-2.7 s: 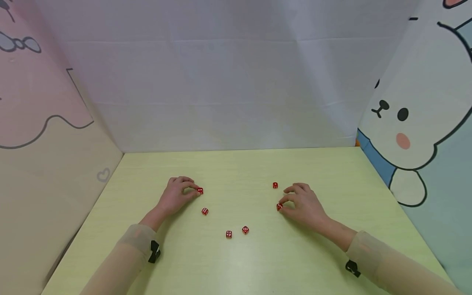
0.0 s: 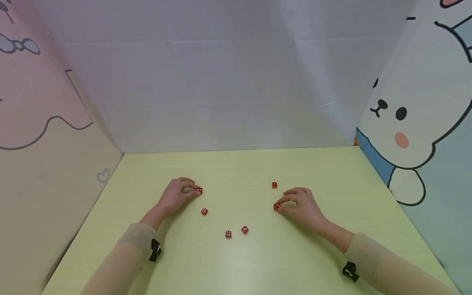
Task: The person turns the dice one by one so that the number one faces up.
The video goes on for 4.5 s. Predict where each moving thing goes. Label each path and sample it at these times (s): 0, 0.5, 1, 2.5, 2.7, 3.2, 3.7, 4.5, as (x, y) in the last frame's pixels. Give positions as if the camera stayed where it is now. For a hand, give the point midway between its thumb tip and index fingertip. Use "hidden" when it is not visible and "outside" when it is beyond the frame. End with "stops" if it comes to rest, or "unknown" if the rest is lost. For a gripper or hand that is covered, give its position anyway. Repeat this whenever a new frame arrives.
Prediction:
red die with white pips: (277, 206) (276, 207) (279, 208) (280, 208) (280, 208) (280, 208) (280, 208) (286, 198)
right hand: (277, 208) (278, 208) (280, 208) (283, 208) (283, 208) (281, 208) (281, 211) (286, 201)

